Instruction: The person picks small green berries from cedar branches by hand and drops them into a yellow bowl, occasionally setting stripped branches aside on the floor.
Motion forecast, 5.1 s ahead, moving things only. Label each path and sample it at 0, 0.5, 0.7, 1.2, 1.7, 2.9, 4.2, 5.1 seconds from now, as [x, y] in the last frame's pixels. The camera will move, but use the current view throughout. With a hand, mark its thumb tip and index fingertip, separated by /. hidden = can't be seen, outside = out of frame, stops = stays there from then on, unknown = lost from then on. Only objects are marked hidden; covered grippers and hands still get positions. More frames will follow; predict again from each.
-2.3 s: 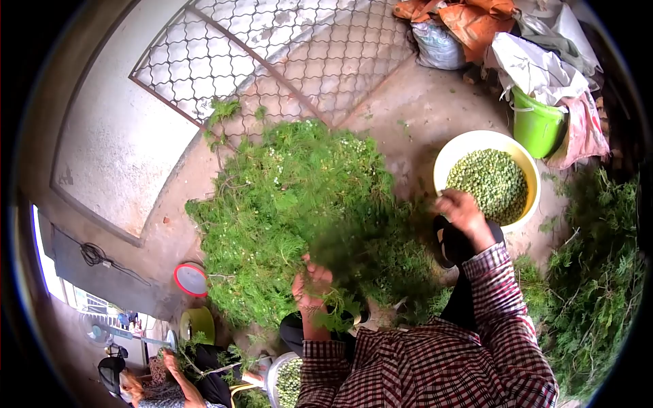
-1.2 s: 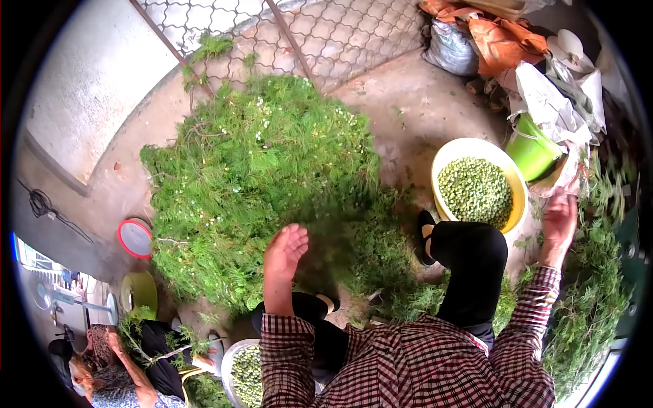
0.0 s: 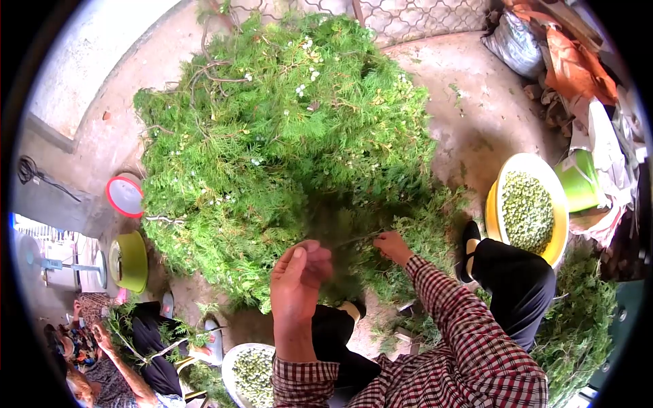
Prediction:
long cedar branch with pale woody stem: [383, 245] [404, 226] [421, 228] [423, 215] [437, 205] [404, 217] [374, 227] [367, 231]
left hand: [301, 250]/[314, 243] [385, 261]/[383, 252] [414, 259]/[398, 234] [412, 226]/[410, 223] [417, 214]/[418, 207] [407, 242]/[408, 187] [336, 195]/[350, 196] [331, 198]/[342, 199]
right hand: [375, 241]/[378, 247] [423, 218]/[420, 220] [443, 231]/[437, 231] [448, 244]/[440, 246] [466, 239]/[455, 230] [434, 210]/[427, 192] [463, 222]/[452, 197] [478, 219]/[472, 210]

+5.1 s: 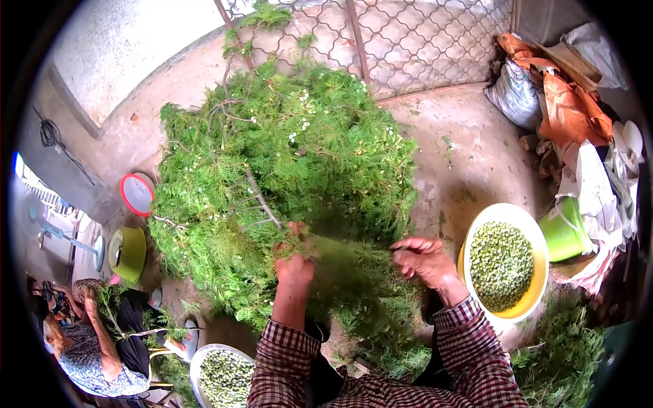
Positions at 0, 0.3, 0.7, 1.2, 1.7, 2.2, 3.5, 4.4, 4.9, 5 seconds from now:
long cedar branch with pale woody stem: [311, 253] [294, 252] [306, 253] [305, 255] [301, 253] [311, 246] [355, 225] [301, 234] stops
left hand: [284, 223]/[295, 226] [247, 233]/[255, 230] [259, 235]/[261, 231] [262, 232]/[267, 231] [237, 233]/[243, 230] [268, 231]/[279, 221] [375, 271]/[369, 247] [294, 222]/[301, 225] [285, 221]/[294, 224] [285, 221]/[295, 225]
right hand: [403, 254]/[398, 246] [497, 229]/[505, 215] [381, 286]/[378, 272] [341, 283]/[343, 285] [414, 264]/[408, 259] [416, 258]/[420, 236] [365, 252]/[365, 241] [368, 262]/[375, 237] [364, 273]/[366, 265] [364, 281]/[364, 275]

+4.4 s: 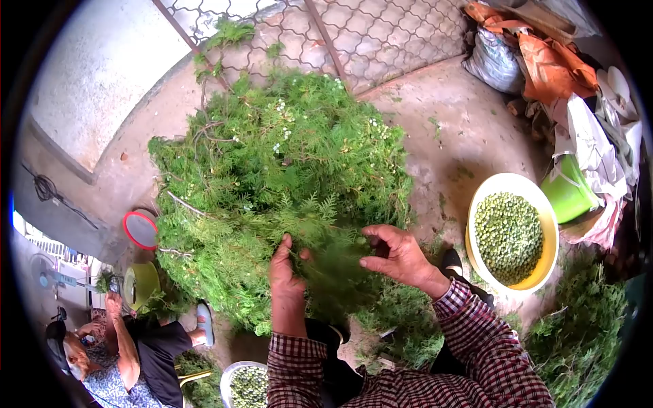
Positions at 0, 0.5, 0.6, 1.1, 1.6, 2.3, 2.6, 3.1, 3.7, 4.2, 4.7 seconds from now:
long cedar branch with pale woody stem: [296, 243] [295, 247] [295, 246] [310, 243] [293, 251] [279, 246] [283, 242] [293, 244] [311, 232] [321, 227] [275, 252]
left hand: [287, 233]/[295, 234] [279, 233]/[288, 235] [279, 233]/[289, 235] [304, 234]/[309, 235] [256, 243]/[263, 242] [279, 241]/[290, 240] [284, 243]/[291, 238] [279, 238]/[287, 244] [326, 240]/[332, 244] [344, 248]/[348, 251] [257, 247]/[267, 238]
right hand: [364, 260]/[367, 234] [363, 271]/[364, 263] [364, 280]/[363, 273] [366, 311]/[364, 306] [399, 257]/[391, 255] [346, 277]/[338, 264] [346, 279]/[340, 268] [372, 271]/[363, 256] [384, 245]/[378, 234] [385, 257]/[387, 253] [506, 198]/[512, 180]

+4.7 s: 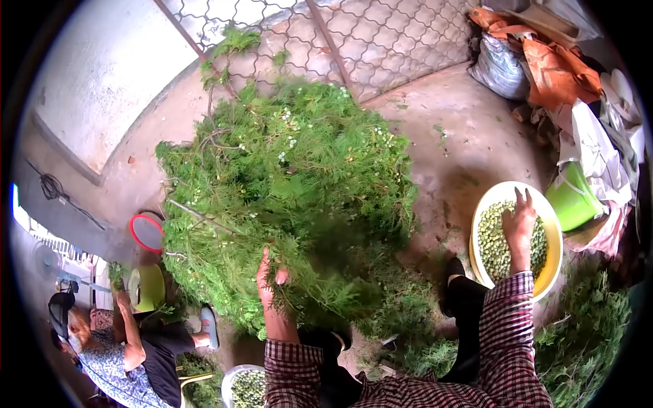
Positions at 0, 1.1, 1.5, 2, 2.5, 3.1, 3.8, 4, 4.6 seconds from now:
long cedar branch with pale woody stem: [278, 260] [275, 260] [285, 261] [288, 258] [298, 247] [297, 244] [303, 236] [311, 234] [294, 252]
left hand: [260, 255]/[270, 246] [269, 257]/[274, 247] [255, 255]/[259, 247] [251, 249]/[257, 248] [288, 239]/[301, 240] [303, 237]/[307, 238] [287, 242]/[299, 240] [283, 249]/[294, 252] [319, 265]/[325, 257]
right hand: [508, 208]/[515, 190] [377, 294]/[369, 286] [412, 274]/[407, 265] [485, 215]/[490, 195] [345, 293]/[349, 261] [348, 284]/[344, 273] [354, 269]/[357, 258] [361, 261]/[361, 255] [336, 275]/[330, 266]

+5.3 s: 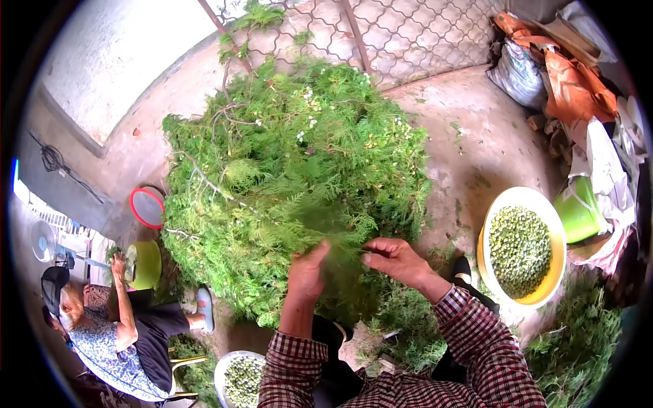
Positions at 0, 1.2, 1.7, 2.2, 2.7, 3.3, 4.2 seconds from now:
long cedar branch with pale woody stem: [311, 240] [320, 231] [311, 223] [302, 245] stops
left hand: [328, 242]/[326, 231] [344, 240]/[341, 235] [332, 232]/[332, 231] [298, 226]/[304, 225] [303, 227]/[309, 227] [309, 228]/[314, 230] [285, 226]/[292, 225]
right hand: [366, 258]/[364, 255] [375, 262]/[380, 268] [382, 295]/[378, 304] [358, 294]/[351, 286] [347, 270]/[339, 264] [345, 274]/[339, 280] [489, 224]/[490, 210]

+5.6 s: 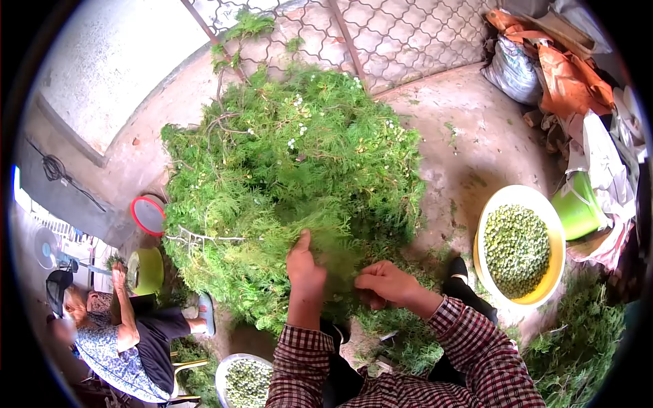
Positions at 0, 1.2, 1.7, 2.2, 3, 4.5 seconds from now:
long cedar branch with pale woody stem: [306, 245] [307, 245] [291, 251] [301, 252] [297, 251] [296, 254]
left hand: [305, 229]/[314, 226] [299, 229]/[310, 226] [265, 235]/[272, 234] [273, 232]/[279, 230] [271, 232]/[281, 227] [257, 234]/[265, 233]
right hand: [358, 282]/[358, 288] [365, 276]/[370, 262] [370, 294]/[365, 297] [353, 283]/[347, 274] [341, 287]/[338, 272] [365, 279]/[361, 275]

